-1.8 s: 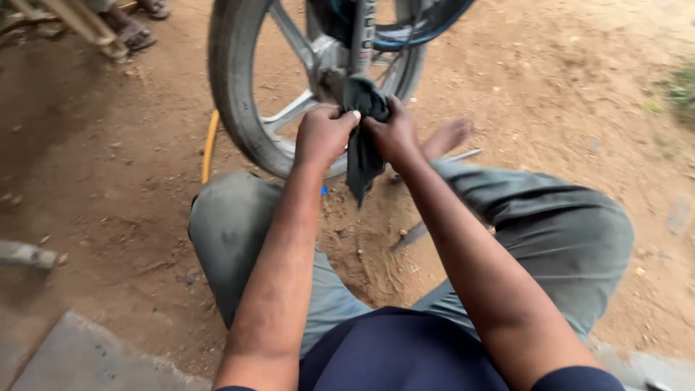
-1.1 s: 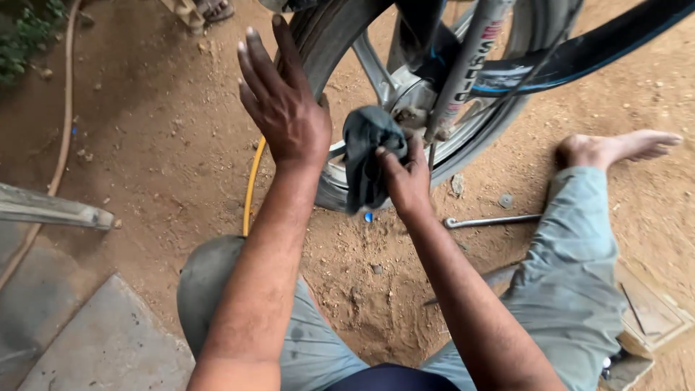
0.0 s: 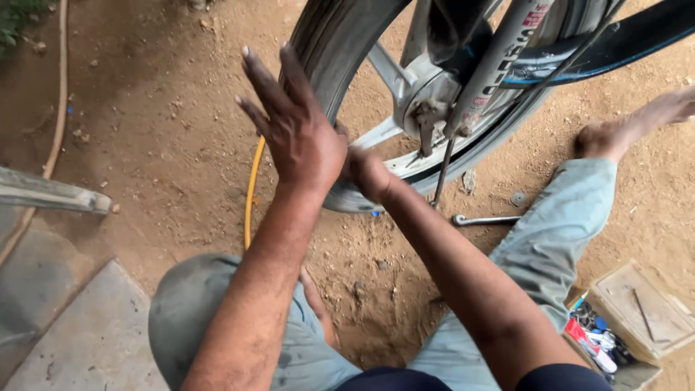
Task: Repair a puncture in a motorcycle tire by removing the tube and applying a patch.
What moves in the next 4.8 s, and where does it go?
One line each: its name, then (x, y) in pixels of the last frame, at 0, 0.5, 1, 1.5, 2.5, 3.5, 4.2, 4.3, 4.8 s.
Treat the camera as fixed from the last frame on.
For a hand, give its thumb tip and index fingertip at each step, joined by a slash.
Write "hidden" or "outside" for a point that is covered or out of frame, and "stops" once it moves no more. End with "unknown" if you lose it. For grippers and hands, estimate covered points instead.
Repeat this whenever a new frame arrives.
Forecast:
dark green cloth rag: (371, 167) (384, 168) hidden hidden hidden hidden (374, 175) (356, 171) (373, 170)
left hand: (339, 120)/(271, 52) (340, 114)/(267, 44) (350, 96)/(278, 25) (325, 96)/(281, 35) (324, 95)/(303, 37) (338, 99)/(300, 30) (337, 88)/(299, 21) (356, 91)/(298, 21) (322, 97)/(290, 34)
right hand: (340, 163)/(328, 169) (367, 185)/(361, 182) (309, 188)/(321, 165) (312, 194)/(319, 140) (320, 172)/(320, 128) (323, 177)/(317, 154) (344, 223)/(361, 191) (325, 212)/(344, 183) (318, 184)/(315, 134)

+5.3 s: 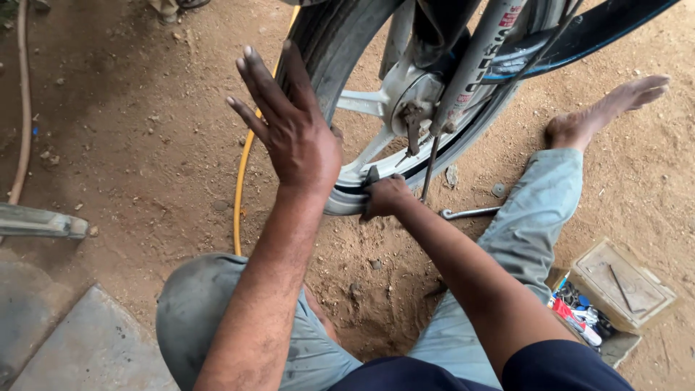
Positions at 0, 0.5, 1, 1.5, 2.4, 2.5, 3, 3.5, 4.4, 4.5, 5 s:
dark green cloth rag: (371, 176) (366, 178) (361, 179) (355, 181) (350, 180) (349, 180) (346, 180) (349, 179) hidden hidden hidden
motorcycle wheel with tire: (410, 98) (406, 101) (408, 102) (409, 101) (416, 100) (416, 102) (417, 103) (415, 102) (419, 104) (420, 105) (426, 106)
left hand: (322, 113)/(278, 44) (339, 107)/(273, 38) (309, 101)/(281, 44) (311, 106)/(280, 46) (324, 112)/(283, 47) (322, 110)/(282, 46) (322, 110)/(286, 48) (314, 112)/(284, 49) (336, 116)/(285, 52) (332, 117)/(280, 55) (329, 131)/(276, 68)
right hand: (355, 227)/(356, 201) (301, 206)/(319, 176) (303, 187)/(301, 149) (348, 229)/(353, 204) (314, 179)/(304, 148) (317, 191)/(306, 162) (347, 224)/(344, 203) (366, 191)/(364, 184) (305, 197)/(318, 166) (307, 187)/(316, 160) (316, 184)/(306, 142)

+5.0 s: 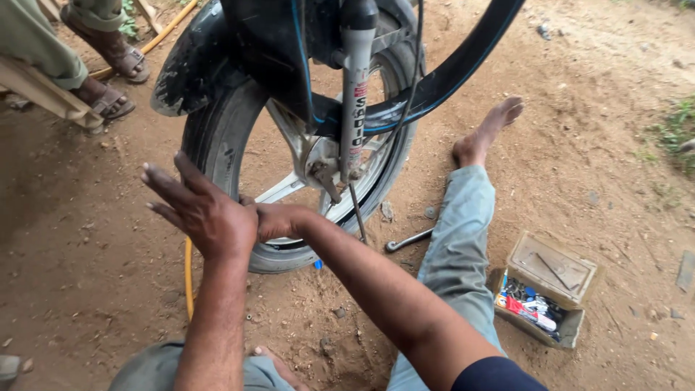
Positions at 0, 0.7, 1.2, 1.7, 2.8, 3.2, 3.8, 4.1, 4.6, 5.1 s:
motorcycle wheel with tire: (320, 157) (302, 159) (308, 160) (308, 160) (302, 163) (304, 161) (300, 157) (306, 163) (300, 163) (299, 161)
left hand: (241, 197)/(171, 157) (224, 189)/(160, 152) (224, 187)/(167, 151) (229, 188)/(164, 152) (221, 190)/(160, 148) (235, 190)/(162, 152) (232, 185)/(159, 149) (228, 182)/(163, 147) (214, 184)/(165, 154) (224, 186)/(166, 148)
right hand: (240, 248)/(225, 211) (295, 282)/(292, 260) (211, 237)/(222, 198) (258, 283)/(253, 258) (238, 252)/(231, 234) (242, 263)/(226, 229) (301, 275)/(293, 250) (279, 289)/(284, 262) (222, 251)/(226, 214) (234, 266)/(228, 228)

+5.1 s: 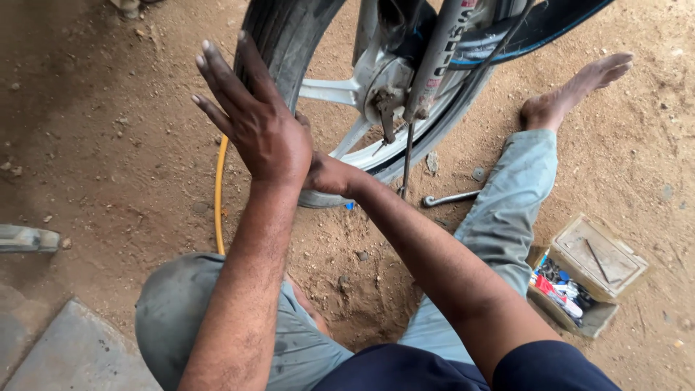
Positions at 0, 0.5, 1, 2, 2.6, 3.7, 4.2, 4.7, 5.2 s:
dark green cloth rag: hidden hidden hidden hidden (323, 173) (346, 180) (481, 160) (394, 229) (457, 222)
left hand: (289, 103)/(238, 40) (292, 105)/(239, 40) (296, 103)/(241, 40) (288, 97)/(235, 44) (297, 109)/(244, 51) (335, 174)/(320, 202) (334, 178)/(309, 200) (379, 189)/(397, 195) (404, 195)/(410, 209)
right hand: (287, 194)/(281, 152) (291, 183)/(277, 160) (300, 207)/(294, 177) (267, 167)/(279, 119) (320, 213)/(323, 184) (351, 179)/(358, 181) (543, 142)/(522, 129) (411, 214)/(410, 202) (473, 228)/(460, 186)

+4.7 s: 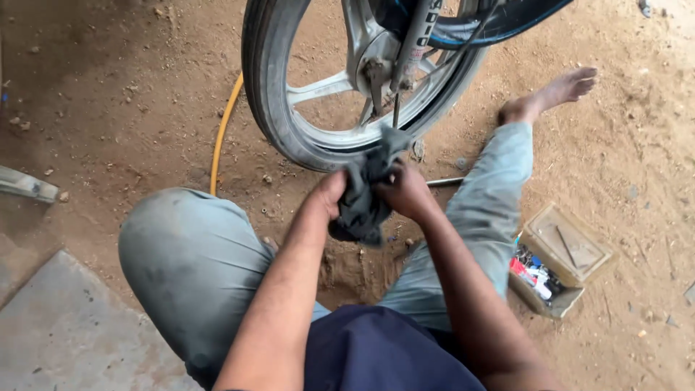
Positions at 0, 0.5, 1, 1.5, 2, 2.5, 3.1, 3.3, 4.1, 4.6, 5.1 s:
dark green cloth rag: (367, 193) (425, 184) (432, 170) (392, 194) (335, 115) (353, 135) hidden hidden (403, 97) (398, 169) (405, 137)
motorcycle wheel with tire: (371, 63) (371, 63) (381, 67) (382, 70) (381, 73) (380, 66) (380, 66) (379, 64) (377, 69) (368, 69) (388, 61)
left hand: (358, 157)/(375, 166) (379, 162)/(386, 179) (346, 137)/(355, 162) (349, 159)/(357, 180) (351, 167)/(349, 176) (347, 158)/(349, 172) (347, 160)/(345, 171) (344, 160)/(344, 169) (345, 160)/(346, 169) (342, 158)/(343, 171) (340, 153)/(341, 168)
right hand: (381, 175)/(382, 166) (438, 194)/(429, 156) (446, 166)/(439, 152) (394, 200)/(378, 191) (357, 142)/(352, 119) (360, 150)/(362, 143) (353, 148)/(362, 140) (335, 164)/(339, 167) (436, 103)/(406, 99) (422, 175)/(422, 162) (443, 140)/(444, 120)

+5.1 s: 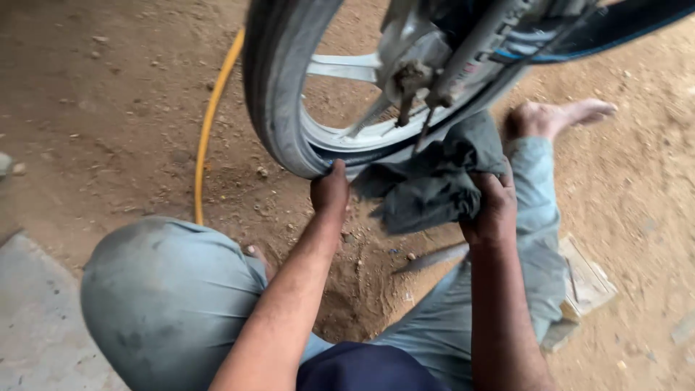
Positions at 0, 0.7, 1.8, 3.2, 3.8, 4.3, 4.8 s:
dark green cloth rag: (434, 182) (354, 139) (306, 144) (354, 237) (307, 241) stops
motorcycle wheel with tire: (410, 63) (387, 59) (385, 57) (405, 60) stops
black inner tube with blue stripe: (608, 30) (608, 30) (608, 30) (608, 30) (623, 14) (552, 30) hidden
thin brake cable with looped end: (422, 133) (422, 133) (422, 133) (422, 133) (411, 152) (409, 139) (425, 127)
left hand: (339, 160)/(339, 174) (324, 165)/(319, 175) (331, 166)/(325, 170) (360, 186)/(365, 206) (412, 184)/(398, 167) (405, 167)/(405, 165) (417, 155)/(419, 156)
right hand: (469, 171)/(471, 145) (357, 152)/(368, 140) (302, 153)/(310, 164) (383, 206)/(385, 201) (538, 9)/(487, 31) (492, 2)/(461, 5) (507, 24)/(489, 25)

